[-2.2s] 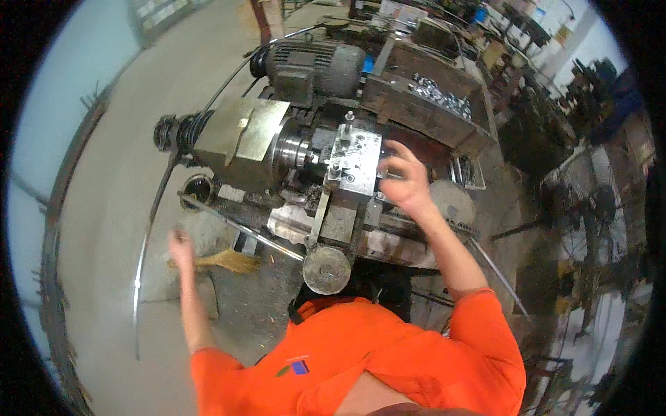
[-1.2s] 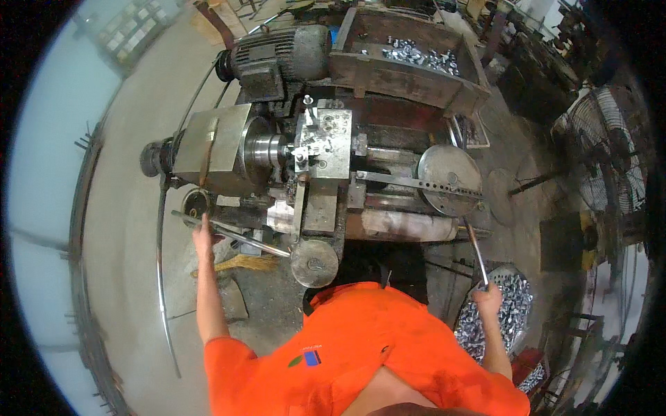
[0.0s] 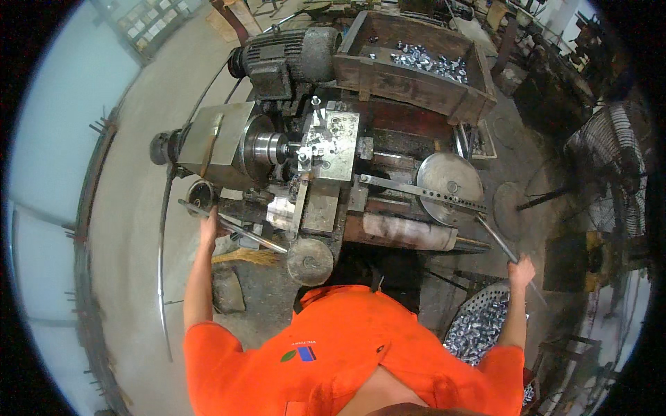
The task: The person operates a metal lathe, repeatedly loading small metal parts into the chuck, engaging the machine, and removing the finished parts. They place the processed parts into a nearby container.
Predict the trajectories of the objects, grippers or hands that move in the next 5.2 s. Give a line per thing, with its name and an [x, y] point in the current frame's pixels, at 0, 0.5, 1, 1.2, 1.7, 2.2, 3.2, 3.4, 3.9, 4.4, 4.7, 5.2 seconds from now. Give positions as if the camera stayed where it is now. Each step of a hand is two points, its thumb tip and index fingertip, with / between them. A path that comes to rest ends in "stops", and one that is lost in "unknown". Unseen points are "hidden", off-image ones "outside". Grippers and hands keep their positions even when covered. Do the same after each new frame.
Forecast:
long curved clamping lever: [163, 213] [163, 213] [163, 213] [163, 213] [163, 213] [161, 222] [177, 203] [179, 202] [178, 202] [164, 200] [164, 194] [180, 196]
small shiny metal part: [292, 149] [292, 149] [292, 149] [292, 149] [292, 149] [292, 149] [290, 146] [350, 104] hidden hidden hidden hidden
left hand: [214, 205]/[219, 213] [242, 239]/[232, 240] [247, 239]/[239, 239] [245, 239]/[240, 237] [176, 240]/[174, 236] [163, 261]/[160, 268] [189, 260]/[185, 261] [191, 245]/[190, 245] [186, 240]/[188, 239] [174, 228]/[176, 225] [174, 223]/[179, 222] [188, 231]/[188, 231]
right hand: [513, 266]/[520, 254] [484, 228]/[487, 203] [399, 282]/[381, 259] [353, 334]/[335, 300] [249, 339]/[253, 302] [316, 153]/[308, 139] [296, 157]/[302, 148] [352, 118]/[353, 111] [433, 135]/[434, 114] [507, 293]/[508, 286] [485, 306]/[489, 305] [485, 294]/[491, 296]

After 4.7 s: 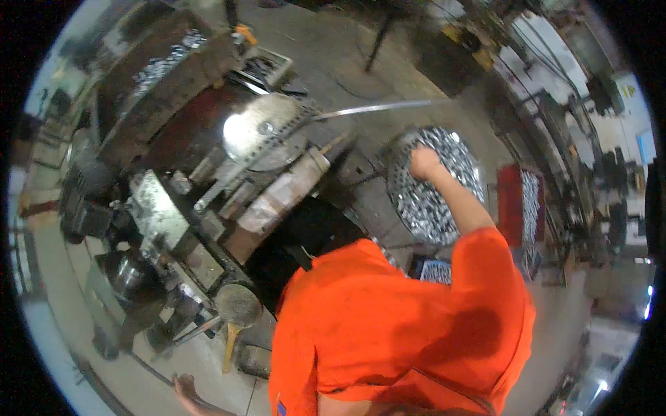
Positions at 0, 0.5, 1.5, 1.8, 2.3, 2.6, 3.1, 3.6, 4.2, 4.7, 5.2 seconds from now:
long curved clamping lever: [146, 366] [141, 375] [143, 373] [145, 371] [167, 382] [166, 381] [160, 386] [151, 380] stops
steel feed lever on large disc: [383, 106] [383, 106] [383, 106] [383, 106] [383, 106] [383, 106] [383, 106] [383, 106] [388, 111] [379, 132] [360, 176]
small shiny metal part: [418, 150] [409, 151] [377, 113] [234, 180] [145, 244] [141, 251] [141, 245] [143, 251] stops
left hand: [172, 373]/[174, 369] [179, 370]/[180, 369] [179, 369]/[182, 368] [185, 371]/[185, 374] [215, 386]/[215, 392] [213, 387]/[213, 392] [196, 411]/[195, 413] [173, 392]/[168, 394] [208, 330]/[202, 328] [164, 345]/[172, 342] [167, 339]/[169, 338]
right hand: [414, 166]/[417, 161] [406, 158]/[412, 152] [392, 116]/[379, 111] [260, 179]/[243, 186] [157, 246]/[153, 243] [147, 253]/[148, 248] [142, 246]/[148, 238] [170, 237]/[163, 234] [355, 116]/[345, 102] [404, 144]/[408, 139] [386, 204]/[386, 201]

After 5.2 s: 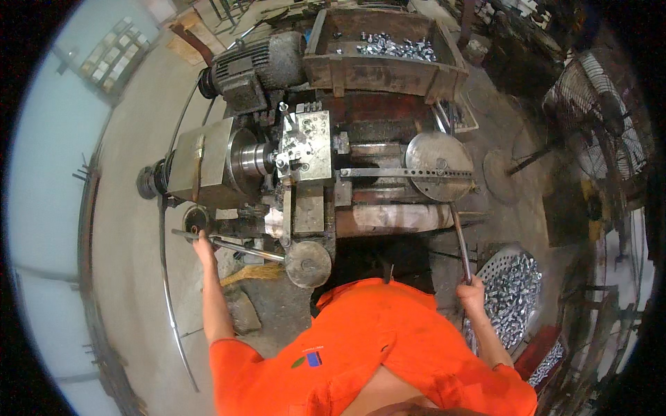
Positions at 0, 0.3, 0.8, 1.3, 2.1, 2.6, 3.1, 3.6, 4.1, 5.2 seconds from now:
long curved clamping lever: [162, 239] [162, 239] [162, 239] [162, 239] [162, 239] [161, 244] [174, 238] [172, 229] [170, 229] [169, 248]
steel feed lever on large disc: [463, 252] [465, 248] [520, 218] [509, 231] [514, 240] stops
small shiny metal part: [270, 158] [270, 158] [270, 158] [270, 158] [270, 158] [261, 163] [262, 160] [339, 61] hidden hidden
left hand: [203, 230]/[204, 230] [201, 231]/[204, 237] [197, 232]/[207, 234] [253, 252]/[248, 256] [197, 257]/[194, 252] [161, 286]/[168, 294] [194, 286]/[190, 297] [193, 275]/[192, 276] [189, 269]/[189, 267] [183, 276]/[174, 273]
right hand: [460, 286]/[462, 285] [465, 283]/[470, 279] [506, 216]/[518, 202] [492, 229]/[506, 216] [337, 159]/[326, 141] [268, 178]/[268, 167] [270, 172]/[272, 165] [344, 81]/[342, 69] [462, 180]/[459, 164] [492, 264]/[492, 265]

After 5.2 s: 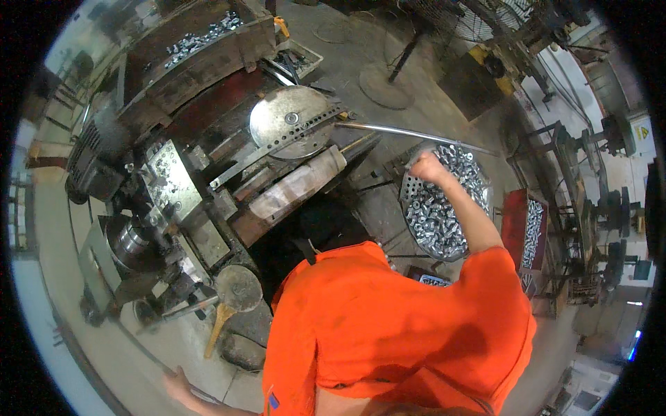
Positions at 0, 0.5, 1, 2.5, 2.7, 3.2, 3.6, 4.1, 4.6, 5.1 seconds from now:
steel feed lever on large disc: [418, 134] [418, 134] [418, 134] [418, 134] [418, 134] [418, 134] [418, 134] [415, 131] [382, 174] [373, 180]
lathe carriage with shiny tool block: [173, 182] [173, 182] [173, 182] [173, 182] [173, 182] [173, 182] [173, 182] [187, 173] [175, 184] [171, 186]
small shiny metal part: [410, 166] [226, 218] [215, 225] [153, 211] [151, 214] stops
left hand: [171, 364]/[165, 368] [200, 226]/[232, 231] [189, 230]/[210, 227] [196, 369]/[195, 377] [196, 371]/[194, 377] [169, 388]/[167, 389] [212, 296]/[200, 299] [178, 317]/[177, 318] [158, 312]/[161, 312] [158, 313]/[166, 316]
right hand: [414, 171]/[415, 172] [260, 226]/[232, 231] [242, 252]/[216, 245] [157, 220]/[157, 216] [150, 225]/[155, 214] [152, 227]/[151, 221] [299, 142]/[291, 136] [430, 140]/[430, 129] [408, 207]/[407, 204] [402, 214]/[398, 202]

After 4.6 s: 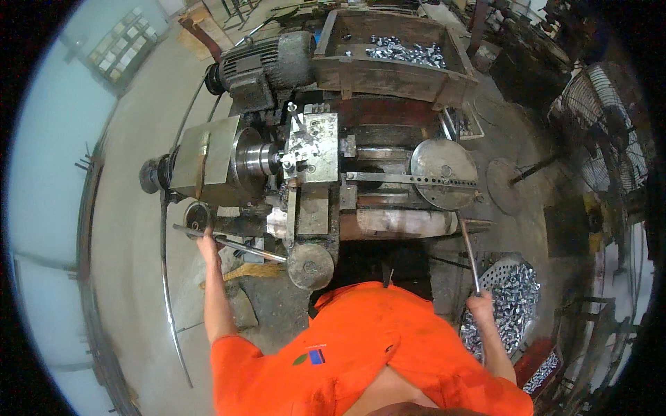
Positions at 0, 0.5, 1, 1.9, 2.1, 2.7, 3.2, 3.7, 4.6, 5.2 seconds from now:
long curved clamping lever: [163, 234] [163, 234] [163, 234] [163, 234] [163, 234] [164, 245] [159, 237] [175, 236] [174, 243] [174, 243]
steel feed lever on large disc: [471, 260] [464, 260] [522, 223] stops
left hand: [210, 226]/[212, 228] [210, 227]/[214, 234] [207, 224]/[214, 227] [253, 254]/[247, 255] [254, 252]/[247, 254] [171, 286]/[166, 291] [160, 290]/[157, 290] [195, 291]/[189, 296] [228, 239]/[223, 231] [248, 225]/[246, 218]
right hand: [470, 299]/[471, 296] [463, 301]/[466, 290] [515, 226]/[530, 209] [458, 248]/[459, 235] [448, 220]/[446, 203] [300, 164]/[285, 150] [280, 173]/[284, 165] [276, 176]/[276, 167] [439, 160]/[431, 143] [492, 299]/[498, 296]

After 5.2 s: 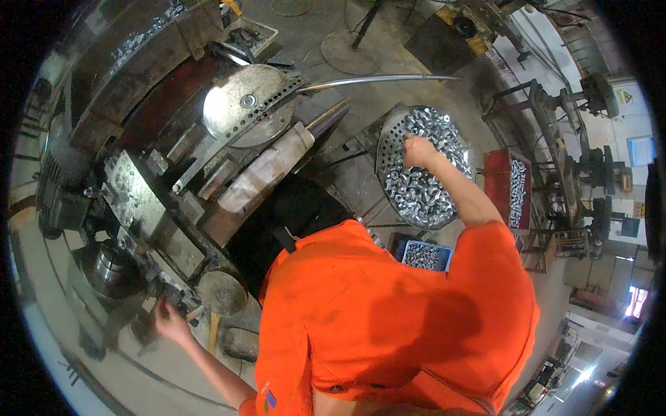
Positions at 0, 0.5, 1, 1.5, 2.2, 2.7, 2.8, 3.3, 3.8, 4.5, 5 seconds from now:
long curved clamping lever: [146, 372] [146, 372] [146, 372] [146, 372] [156, 372] [160, 363] [153, 372] [141, 375] stops
steel cross-slide lever with round hub: [187, 316] [187, 316] [187, 316] [187, 316] [187, 316] [187, 316] [187, 316] [187, 316] [187, 316] [178, 325] [176, 325]
steel feed lever on large disc: [380, 78] [380, 78] [380, 78] [380, 78] [380, 78] [380, 78] [380, 78] [380, 78] [380, 78] [356, 135] [342, 150]
lathe carriage with shiny tool block: [133, 196] [133, 196] [133, 196] [133, 196] [133, 196] [133, 196] [133, 196] [133, 196] [133, 196] [125, 210] [125, 211]
small shiny metal part: hidden [406, 134] [230, 202] [178, 252] [125, 226] [122, 233] [121, 227] [123, 232] [123, 232] hidden hidden
left hand: [166, 303]/[160, 298] [166, 300]/[160, 296] [168, 250]/[179, 239] [167, 261]/[180, 257] [202, 395]/[195, 398] [207, 389]/[207, 394] [197, 407]/[197, 409] [165, 389]/[159, 391] [194, 316]/[189, 320] [153, 332]/[153, 328] [153, 331]/[157, 330]
right hand: [407, 159]/[410, 151] [402, 150]/[405, 142] [273, 221]/[234, 217] [214, 276]/[184, 274] [130, 233]/[129, 227] [124, 245]/[123, 238] [122, 242]/[123, 231] [139, 229]/[129, 224] [309, 90]/[300, 81] [384, 160]/[387, 155] [371, 182]/[373, 178]

